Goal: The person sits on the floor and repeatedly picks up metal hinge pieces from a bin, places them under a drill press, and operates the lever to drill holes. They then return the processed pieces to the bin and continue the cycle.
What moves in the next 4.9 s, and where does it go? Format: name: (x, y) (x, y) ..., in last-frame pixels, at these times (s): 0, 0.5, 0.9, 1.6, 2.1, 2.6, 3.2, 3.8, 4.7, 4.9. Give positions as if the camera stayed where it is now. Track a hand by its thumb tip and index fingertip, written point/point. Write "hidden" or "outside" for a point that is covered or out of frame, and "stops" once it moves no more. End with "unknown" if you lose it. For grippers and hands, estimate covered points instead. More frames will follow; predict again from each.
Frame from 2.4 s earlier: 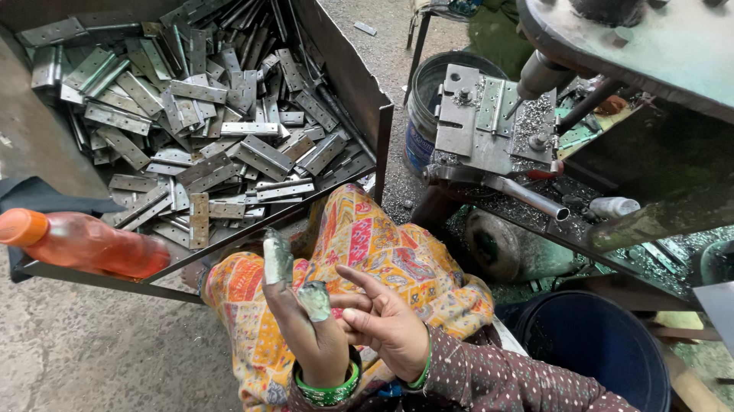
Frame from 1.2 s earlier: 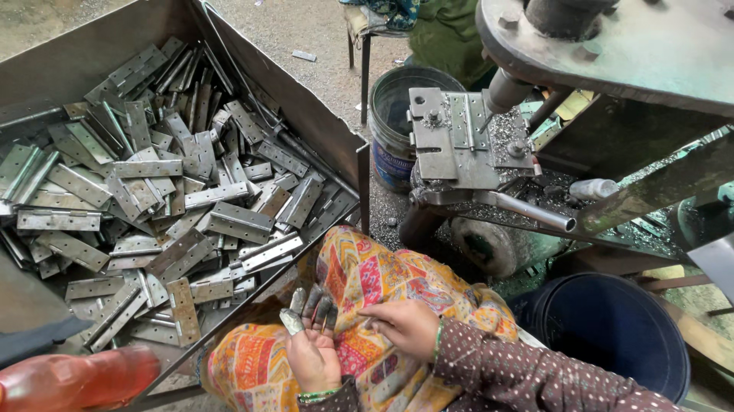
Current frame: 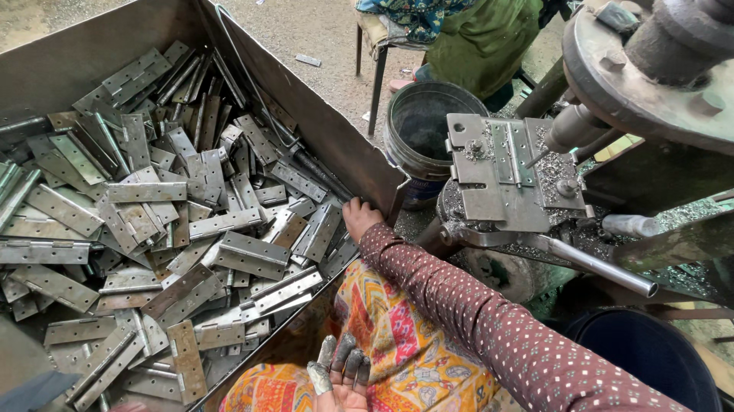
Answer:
long threaded steel bolt: (323, 175) (320, 171) (322, 174) (325, 194) (317, 194) (325, 194) (327, 192) (322, 195) (322, 192) (317, 210)
left hand: (314, 355)/(331, 334) (314, 354)/(331, 332) (313, 355)/(331, 333) (321, 368)/(338, 342) (320, 367)/(337, 339) (320, 367)/(336, 339) (320, 369)/(332, 339) (316, 366)/(332, 336) (315, 366)/(332, 337) (308, 363)/(327, 332)
right hand: (350, 219)/(350, 204) (352, 204)/(357, 198) (352, 207)/(356, 204) (328, 203)/(327, 213) (335, 218)/(325, 221) (329, 218)/(327, 223) (342, 210)/(338, 221) (341, 212)/(333, 222) (336, 208)/(333, 216) (349, 221)/(336, 234)

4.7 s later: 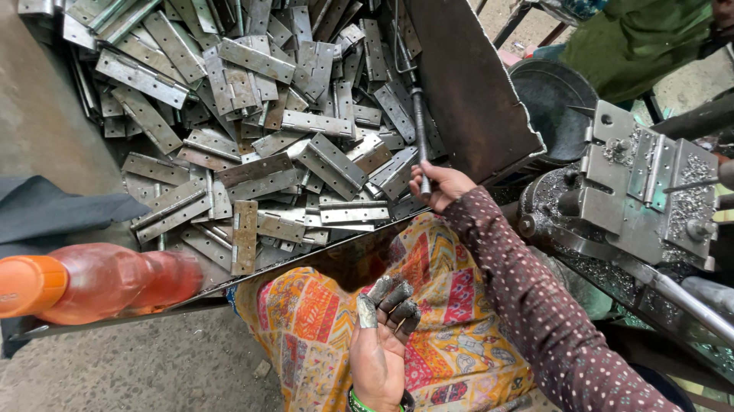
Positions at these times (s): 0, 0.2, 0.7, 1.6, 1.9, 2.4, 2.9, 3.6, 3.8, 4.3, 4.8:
long threaded steel bolt: (421, 140) (429, 156) (412, 277) outside outside outside outside outside outside (541, 282) (533, 165)
tubular steel lever handle: (694, 306) (694, 306) (694, 306) (694, 306) (694, 306) (694, 306) (694, 306) (694, 306) (694, 306) (674, 324) (657, 314)
left hand: (363, 304)/(385, 285) (361, 300)/(385, 278) (407, 333)/(416, 261) outside/(433, 385) outside/(454, 395) outside/(471, 409) outside/(465, 406) outside outside (522, 341)/(505, 294) (522, 210)/(512, 180)
right hand: (424, 162)/(415, 168) (448, 181)/(427, 188) (488, 357)/(439, 363) outside outside outside outside outside outside (694, 317)/(709, 296) (670, 309)/(660, 292)

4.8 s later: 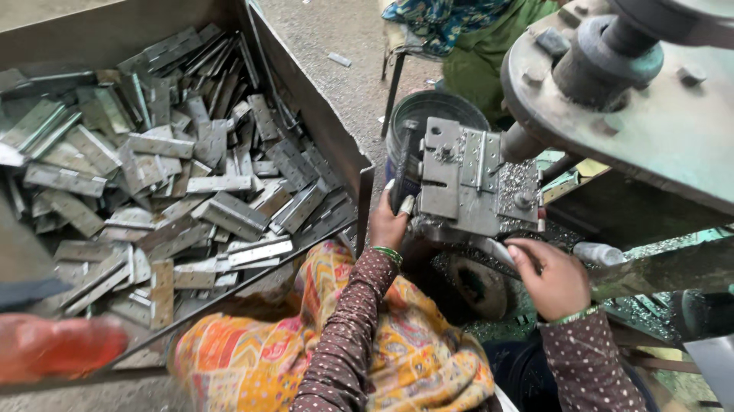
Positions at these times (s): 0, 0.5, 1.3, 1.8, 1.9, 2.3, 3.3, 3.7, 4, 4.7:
long threaded steel bolt: (403, 166) (425, 165) (394, 159) (409, 155) (379, 152) (410, 147) (431, 144) (405, 152) (426, 162) (424, 152)
tubular steel lever handle: (508, 259) (503, 246) (501, 242) (501, 249) (503, 245) (507, 250) (507, 246) stops
left hand: (407, 205)/(392, 182) (417, 193)/(415, 174) (413, 180)/(408, 170) (409, 179)/(405, 162) (406, 176)/(393, 161) (417, 175)/(411, 161) (419, 171)/(415, 155) (409, 172)/(405, 158) (413, 182)/(410, 169) (418, 177)/(415, 168)
right hand: (513, 251)/(510, 240) (522, 256)/(519, 249) (525, 255)/(523, 246) (526, 263)/(523, 253) (526, 263)/(524, 253) (526, 269)/(523, 258) (520, 266)/(519, 257) (521, 261)/(520, 254) (521, 259)/(521, 251) (522, 265)/(522, 253)

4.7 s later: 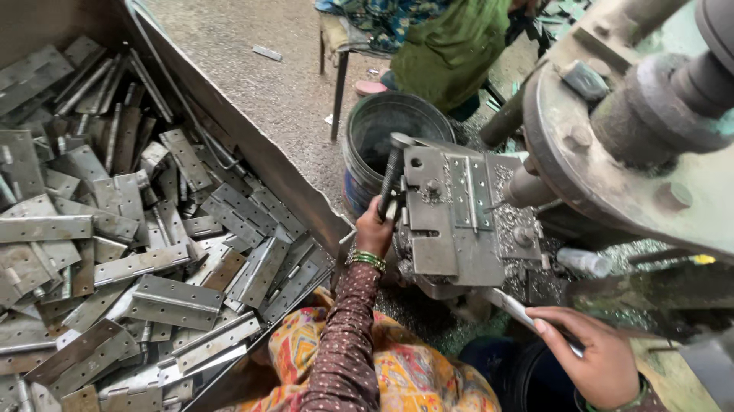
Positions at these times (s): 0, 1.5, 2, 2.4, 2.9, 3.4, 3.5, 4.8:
long threaded steel bolt: (390, 179) (335, 198) (391, 198) (370, 194) (382, 186) (344, 187) (391, 182) (365, 255)
left hand: (387, 209)/(382, 198) (380, 218)/(373, 207) (390, 212)/(386, 199) (383, 214)/(379, 201) (383, 211)/(376, 200) (383, 215)/(379, 204) (386, 219)/(382, 205) (390, 293)/(383, 279)

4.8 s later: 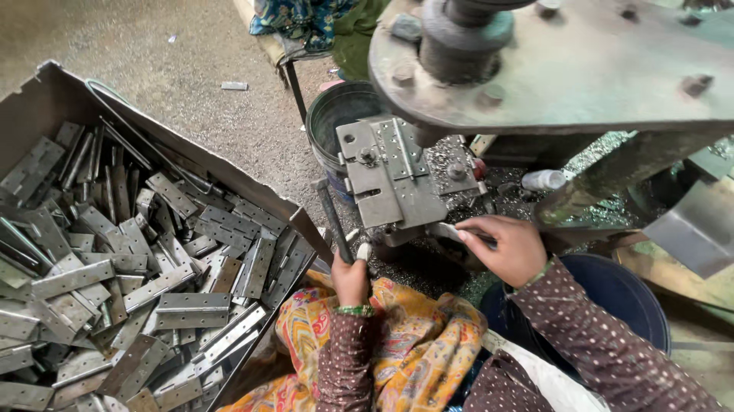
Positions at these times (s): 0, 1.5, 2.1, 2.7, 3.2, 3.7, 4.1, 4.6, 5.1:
long threaded steel bolt: (335, 223) (329, 354) (384, 349) (556, 315) (566, 217) hidden hidden hidden hidden
tubular steel lever handle: (459, 235) (476, 259) stops
left hand: (365, 250)/(357, 240) (349, 347)/(359, 355) (332, 351)/(352, 325) (293, 350)/(304, 331) (309, 338)/(314, 319) (318, 368)/(341, 312) outside/(322, 331) outside/(253, 389) outside
right hand: (462, 235)/(461, 226) outside (430, 400)/outside (568, 355)/(578, 385) (557, 231)/(545, 252) (551, 257)/(527, 261) (502, 283)/(425, 296) (443, 316)/(372, 309) (465, 326)/(453, 297)

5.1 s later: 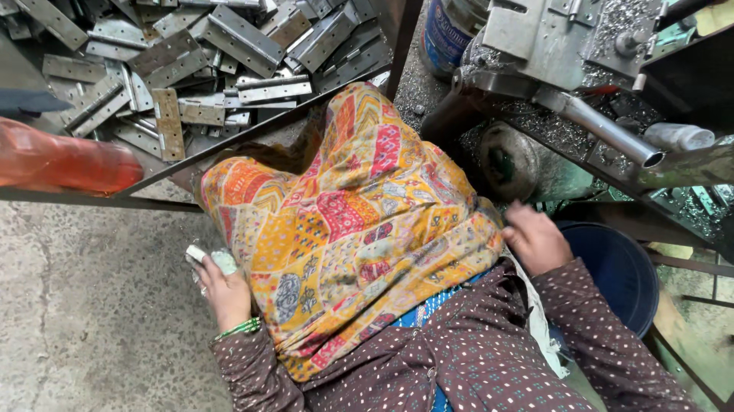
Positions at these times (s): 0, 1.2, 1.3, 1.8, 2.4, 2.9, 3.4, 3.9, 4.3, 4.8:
rusty steel hinge: (169, 124) (169, 124) (169, 124) (169, 124) (174, 123) (187, 110) (534, 99) (569, 74) (561, 56) (569, 44)
tubular steel lever handle: (611, 133) (611, 133) (611, 133) (611, 133) (611, 133) (611, 133) (547, 158) (534, 161) (536, 158) (515, 179)
left hand: (235, 257)/(204, 246) (277, 277)/(262, 259) (263, 271)/(253, 254) (222, 155)/(203, 144) (180, 152)/(167, 146) (166, 125)/(145, 115) (502, 101)/(499, 73) (548, 131)/(529, 87) (541, 97)/(538, 60) (533, 94)/(535, 66)
right hand: (501, 228)/(505, 200) (473, 216)/(476, 174) (424, 247)/(411, 207) (470, 300)/(450, 260) (459, 302)/(444, 262) (504, 236)/(488, 208) (538, 175)/(551, 149) (522, 183)/(545, 183) (523, 180)/(545, 176) (501, 203)/(521, 203)

